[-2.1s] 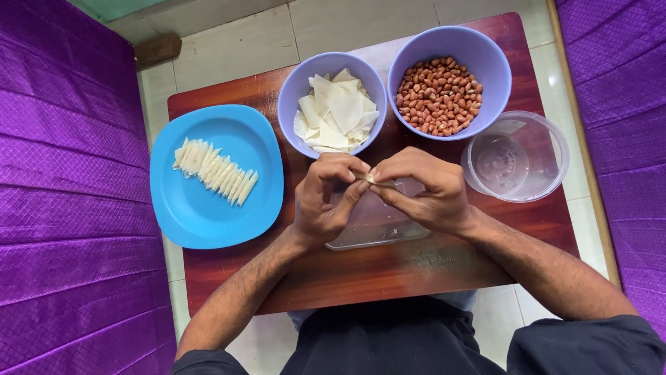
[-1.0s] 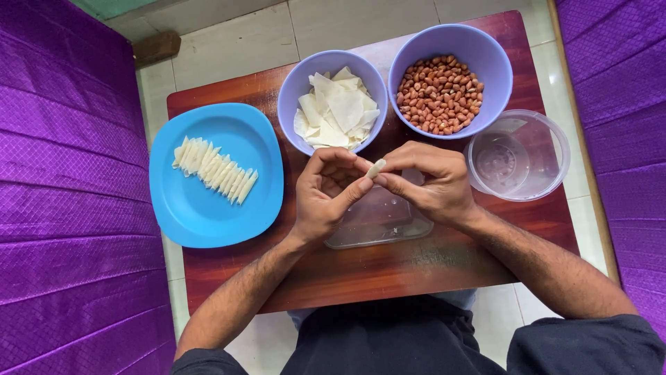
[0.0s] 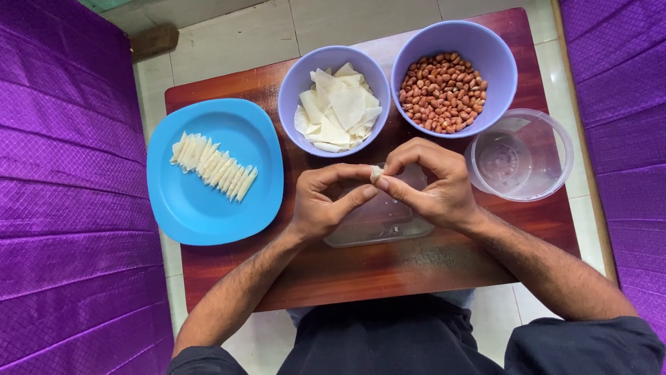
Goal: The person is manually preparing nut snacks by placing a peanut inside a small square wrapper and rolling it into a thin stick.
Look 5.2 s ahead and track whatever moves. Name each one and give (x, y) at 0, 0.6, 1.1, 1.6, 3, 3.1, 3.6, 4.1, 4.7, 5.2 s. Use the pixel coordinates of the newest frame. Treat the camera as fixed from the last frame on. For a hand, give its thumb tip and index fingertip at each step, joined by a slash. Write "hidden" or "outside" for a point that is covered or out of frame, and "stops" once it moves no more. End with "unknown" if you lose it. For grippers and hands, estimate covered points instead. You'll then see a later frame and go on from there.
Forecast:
thin rolled white wrapper stick: (377, 174) (372, 173) (362, 169) (361, 178) (370, 173) (368, 171) (371, 175) (369, 175) (374, 179) (366, 184)
left hand: (374, 187)/(374, 167) (381, 188)/(378, 157) (373, 181)/(357, 155) (378, 184)/(360, 154) (366, 175)/(358, 161) (376, 186)/(365, 161) (371, 177)/(371, 176) (368, 178)/(364, 174) (367, 180)/(362, 167) (364, 178)/(357, 173)
right hand: (376, 178)/(386, 174) (374, 188)/(381, 157) (377, 179)/(380, 154) (379, 180)/(387, 159) (376, 175)/(372, 171) (380, 172)/(377, 165) (376, 174)/(369, 169) (374, 179)/(368, 176) stops

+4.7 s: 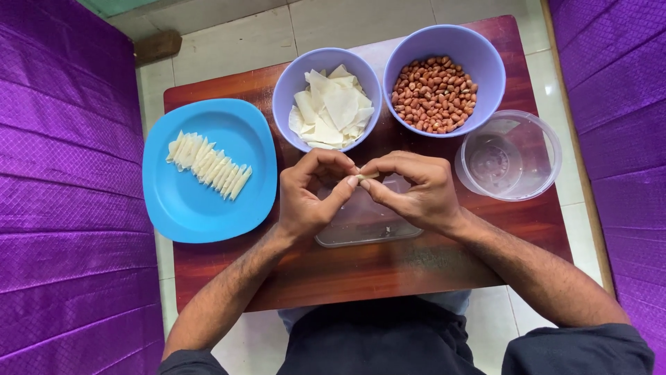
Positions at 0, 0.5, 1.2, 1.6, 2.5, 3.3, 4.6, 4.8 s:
left hand: (357, 178)/(351, 165) (354, 177)/(347, 171) (359, 187)/(348, 172) (350, 187)/(346, 172) (354, 188)/(338, 171) (355, 184)/(338, 172) (358, 188)/(357, 179) (351, 184)/(351, 173)

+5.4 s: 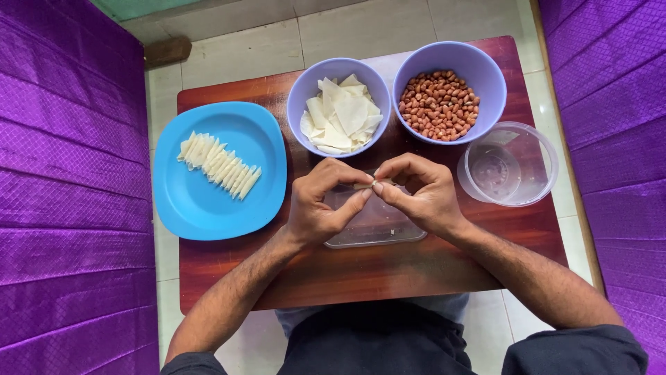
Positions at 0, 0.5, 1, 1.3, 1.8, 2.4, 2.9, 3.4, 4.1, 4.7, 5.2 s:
thin rolled white wrapper stick: (370, 185) (372, 186) (371, 187) (375, 184) (371, 192) (352, 194) (359, 191) (363, 191) (357, 199) (362, 196) (365, 195)
left hand: (370, 189)/(371, 181) (371, 190)/(374, 185) (367, 189)/(369, 187) (364, 185)/(365, 184) (367, 186)/(366, 183) (361, 188)/(354, 182) (368, 189)/(360, 181) (364, 188)/(359, 188) (366, 192)/(358, 183) (368, 192)/(358, 187) (364, 189)/(353, 190)
right hand: (375, 187)/(376, 176) (373, 188)/(373, 180) (375, 181)/(370, 178) (370, 196)/(365, 176) (370, 193)/(367, 175) (365, 191)/(362, 189) (371, 182)/(368, 183) (368, 194)/(369, 177) (365, 192)/(364, 191) (370, 188)/(370, 192) (368, 190)/(368, 179)

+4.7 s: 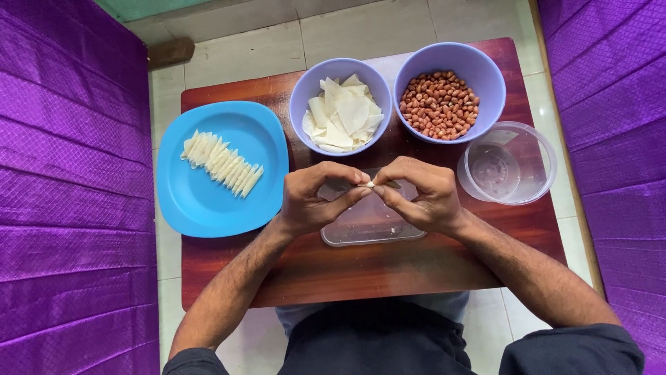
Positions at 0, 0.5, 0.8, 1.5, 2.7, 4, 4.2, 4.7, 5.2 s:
thin rolled white wrapper stick: (370, 184) (376, 181) (364, 187) (270, 201) (262, 190) stops
left hand: (371, 188)/(362, 183) (368, 185)/(357, 185) (361, 189)/(353, 193) (245, 214)/(235, 211) (257, 186)/(250, 190) (301, 116)/(307, 93) (292, 116)/(300, 86) (294, 112)/(296, 81) (307, 139)/(312, 115)
right hand: (373, 184)/(373, 188) (372, 186)/(371, 175) (366, 188)/(364, 188) (277, 194)/(279, 194) (271, 159)/(273, 155) (359, 146)/(347, 125) (352, 147)/(346, 130) (344, 161)/(313, 145) (355, 104)/(351, 106)

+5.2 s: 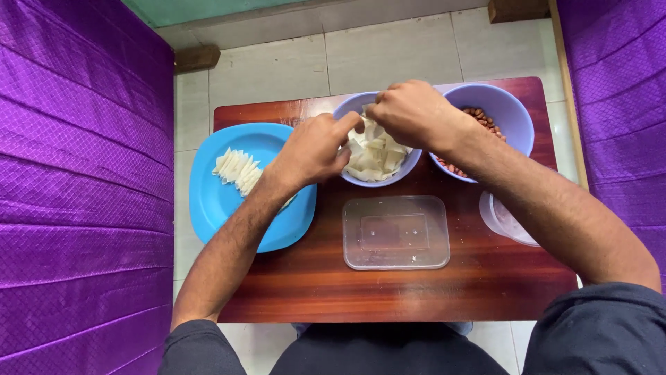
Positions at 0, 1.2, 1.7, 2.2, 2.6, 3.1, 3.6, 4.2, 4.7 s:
small white square wrapper: hidden (376, 124) (421, 159) (438, 213) (431, 215) (428, 217) (427, 210) (427, 220) (431, 227)
left hand: (345, 152)/(354, 129) (376, 134)/(375, 98) (424, 168)/(415, 128) (428, 226)/(423, 207) (435, 237)/(422, 213) (421, 209)/(421, 216) (423, 212)/(420, 218) (421, 212)/(420, 212) (433, 229)/(424, 225)
right hand: (392, 119)/(388, 120) (388, 132)/(384, 124) (426, 158)/(419, 137) (439, 207)/(436, 207) (436, 202)/(431, 202) (432, 207)/(420, 206) (434, 199)/(423, 213) (428, 207)/(421, 218) (425, 216)/(424, 219)

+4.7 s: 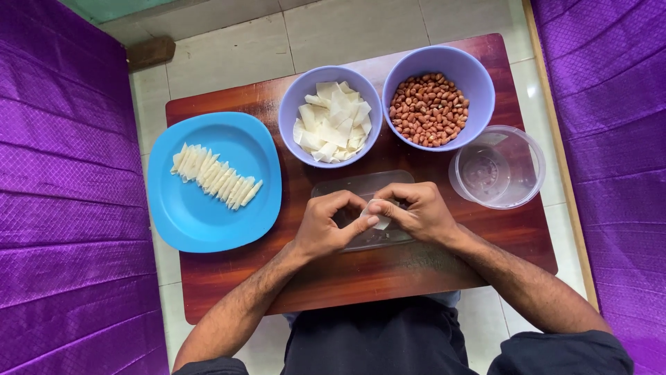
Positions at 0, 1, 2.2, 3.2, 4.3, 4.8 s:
small white square wrapper: (377, 215) (365, 203) (377, 216) (366, 201) (367, 224) (365, 223)
left hand: (377, 217)/(369, 213) (359, 195)/(360, 200) (372, 210)/(368, 212) (366, 206)/(360, 209) (369, 221)/(372, 221) (410, 136)/(406, 133)
right hand: (370, 203)/(370, 206) (376, 197)/(375, 196) (372, 204)/(370, 182) (383, 193)/(381, 170) (428, 128)/(416, 106) (446, 81)/(450, 92)

